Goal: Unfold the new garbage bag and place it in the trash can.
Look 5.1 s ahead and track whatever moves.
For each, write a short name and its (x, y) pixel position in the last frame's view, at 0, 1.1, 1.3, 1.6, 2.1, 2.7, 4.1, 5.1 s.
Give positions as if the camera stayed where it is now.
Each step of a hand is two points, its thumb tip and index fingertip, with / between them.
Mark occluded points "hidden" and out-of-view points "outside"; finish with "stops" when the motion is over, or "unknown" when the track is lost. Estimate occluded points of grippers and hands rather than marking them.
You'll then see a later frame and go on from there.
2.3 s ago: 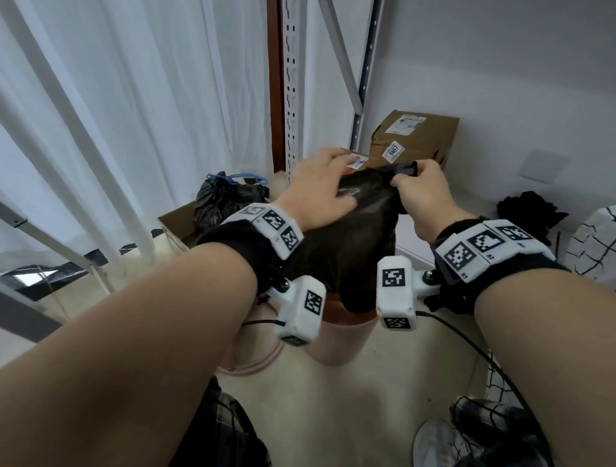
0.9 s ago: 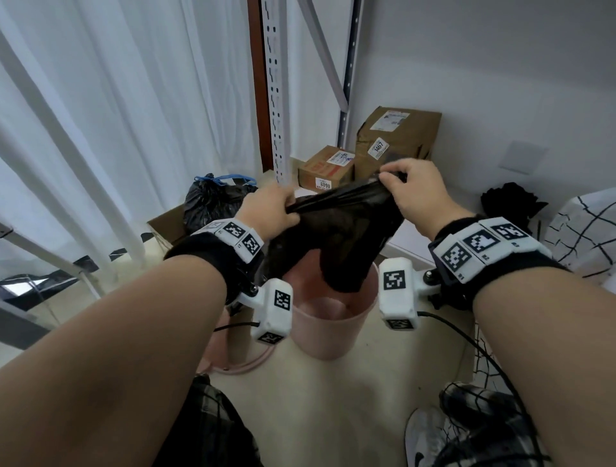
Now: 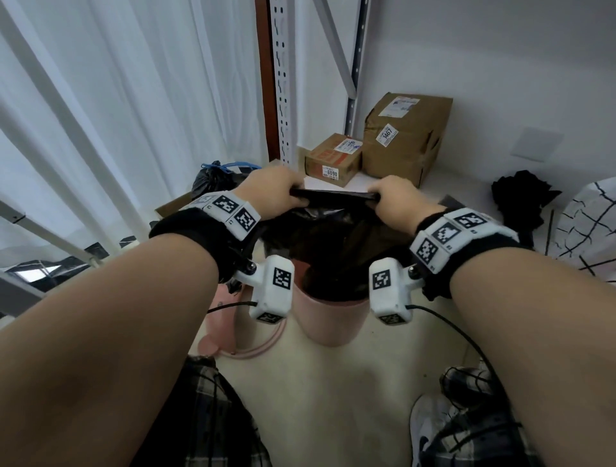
black garbage bag: (332, 241) (332, 227) (340, 217) (332, 226) (328, 198) (330, 186) (357, 232) (346, 217)
left hand: (305, 198)/(297, 198) (308, 189)/(308, 186) (295, 182)/(297, 175) (315, 179)/(284, 203) (311, 216)/(303, 155) (316, 198)/(298, 192) (347, 240)/(345, 193) (323, 232)/(329, 226)
right hand: (376, 202)/(370, 204) (371, 202)/(373, 201) (406, 182)/(390, 170) (336, 191)/(335, 141) (370, 182)/(352, 188) (364, 191)/(373, 193) (380, 218)/(382, 221) (363, 220)/(372, 210)

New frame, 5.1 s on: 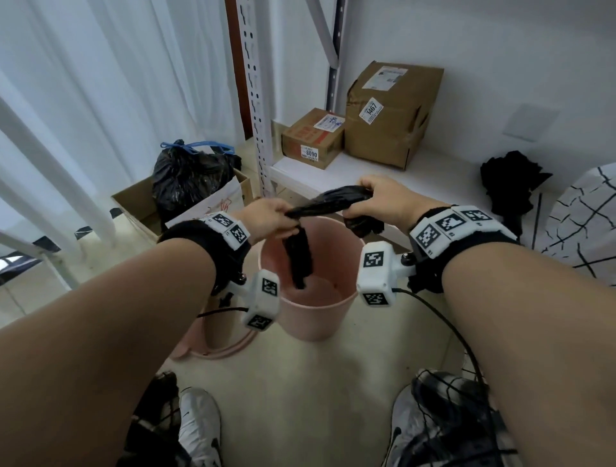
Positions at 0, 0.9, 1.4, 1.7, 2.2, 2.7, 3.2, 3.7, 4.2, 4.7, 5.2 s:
black garbage bag: (322, 207) (310, 247) (310, 253) (292, 240) (300, 238) (300, 235) (296, 238) (302, 233) (300, 225) (304, 221) (302, 251)
left hand: (297, 225)/(304, 217) (307, 197)/(309, 196) (302, 207)/(297, 211) (297, 187)/(288, 180) (282, 195)/(259, 196) (305, 185)/(309, 191) (300, 189)/(299, 193) (307, 178)/(305, 180) (281, 177)/(285, 167) (296, 203)/(274, 174) (276, 226)/(262, 204)
right hand: (342, 212)/(352, 200) (324, 199)/(327, 200) (318, 189)/(313, 196) (300, 177)/(301, 173) (353, 192)/(349, 178) (306, 174)/(306, 181) (305, 184)/(304, 188) (304, 184)/(311, 166) (326, 176)/(330, 151) (333, 182)/(346, 185) (341, 207)/(353, 210)

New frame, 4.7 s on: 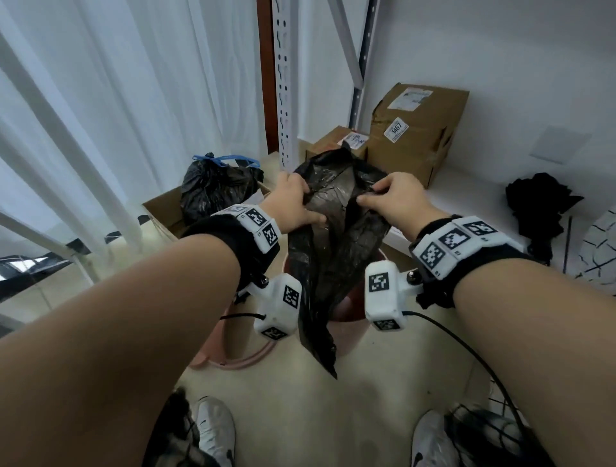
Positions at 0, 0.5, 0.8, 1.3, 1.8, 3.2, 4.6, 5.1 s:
black garbage bag: (332, 236) (327, 265) (323, 280) (330, 279) (334, 274) (322, 273) (336, 279) (335, 252)
left hand: (326, 218)/(305, 189) (303, 240)/(289, 218) (295, 235)/(293, 222) (325, 243)/(313, 220) (314, 232)/(300, 226) (289, 217)/(291, 213) (291, 271)/(280, 277) (300, 241)/(284, 230)
right hand: (363, 199)/(375, 202) (367, 223)/(379, 227) (358, 235)/(361, 238) (350, 246)/(358, 229) (361, 251)/(359, 227) (350, 233)/(341, 233) (387, 267)/(392, 273) (374, 256)/(383, 252)

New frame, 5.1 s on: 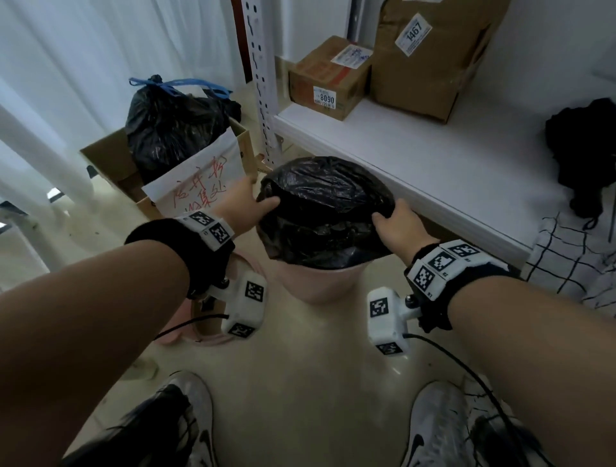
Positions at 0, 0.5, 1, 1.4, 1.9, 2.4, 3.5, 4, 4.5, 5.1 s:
black garbage bag: (325, 212) (329, 209) (322, 208) (319, 217) (330, 219) (313, 255) (314, 268) (343, 237) (330, 238) (333, 226)
pink trash can: (321, 279) (321, 279) (321, 279) (321, 279) (321, 279) (314, 272) (314, 280) (338, 262) (328, 271) (324, 289)
left hand: (279, 199)/(258, 183) (294, 264)/(310, 238) (301, 263)/(296, 257) (273, 273)/(287, 264) (281, 219)/(267, 239) (262, 214)/(264, 198) (253, 231)/(250, 224) (298, 228)/(280, 220) (273, 225)/(269, 224) (295, 261)/(292, 253)
right hand: (376, 216)/(387, 210) (354, 227)/(374, 214) (359, 227)/(356, 204) (357, 268)/(353, 237) (389, 227)/(399, 210) (370, 229)/(385, 206) (363, 250)/(372, 223) (306, 307)/(327, 302) (349, 263)/(375, 281) (335, 279)/(347, 275)

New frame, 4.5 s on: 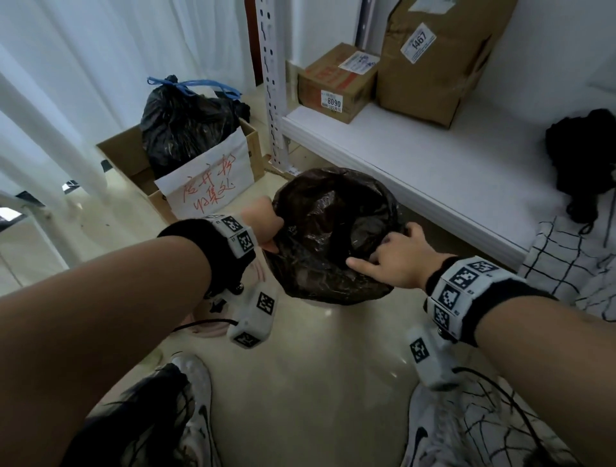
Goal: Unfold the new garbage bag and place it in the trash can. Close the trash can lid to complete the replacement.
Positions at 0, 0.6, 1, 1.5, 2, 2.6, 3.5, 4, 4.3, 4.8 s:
black garbage bag: (333, 234) (336, 223) (335, 216) (321, 221) (321, 221) (321, 221) (343, 221) (281, 247) stops
pink bear-face trash can lid: (219, 303) (219, 303) (219, 303) (170, 290) (175, 283) (15, 295) (375, 180) (301, 221) (266, 231) (277, 232)
pink trash can: (330, 265) (326, 282) (336, 235) (336, 235) (336, 235) (336, 235) (333, 266) (295, 296) stops
left hand: (279, 219)/(275, 218) (298, 254)/(295, 247) (240, 216)/(240, 185) (203, 276)/(180, 251) (179, 283)/(163, 254) (141, 186)/(136, 164) (284, 207)/(274, 225) (229, 220)/(229, 227) (243, 163)/(255, 179) (250, 193)/(257, 160)
right hand: (350, 257)/(375, 276) (337, 272)/(348, 269) (259, 234)/(262, 217) (226, 273)/(226, 265) (243, 282)/(239, 275) (226, 200)/(222, 182) (431, 182)/(437, 147) (358, 194)/(349, 148) (347, 202)/(337, 153) (356, 202)/(347, 151)

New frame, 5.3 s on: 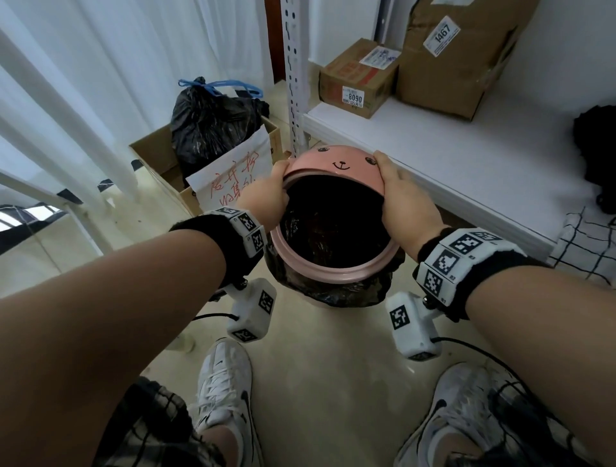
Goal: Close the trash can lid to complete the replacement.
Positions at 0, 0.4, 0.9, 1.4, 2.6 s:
pink bear-face trash can lid: (335, 214) (340, 212) (340, 197) (337, 198) (331, 194)
left hand: (283, 188)/(288, 163) (309, 238)/(280, 194) (294, 218)/(287, 206) (309, 152)/(319, 135) (306, 178)/(298, 149)
right hand: (385, 196)/(379, 148) (368, 232)/(400, 197) (364, 224)/(398, 200) (359, 165)/(360, 138) (329, 228)/(342, 151)

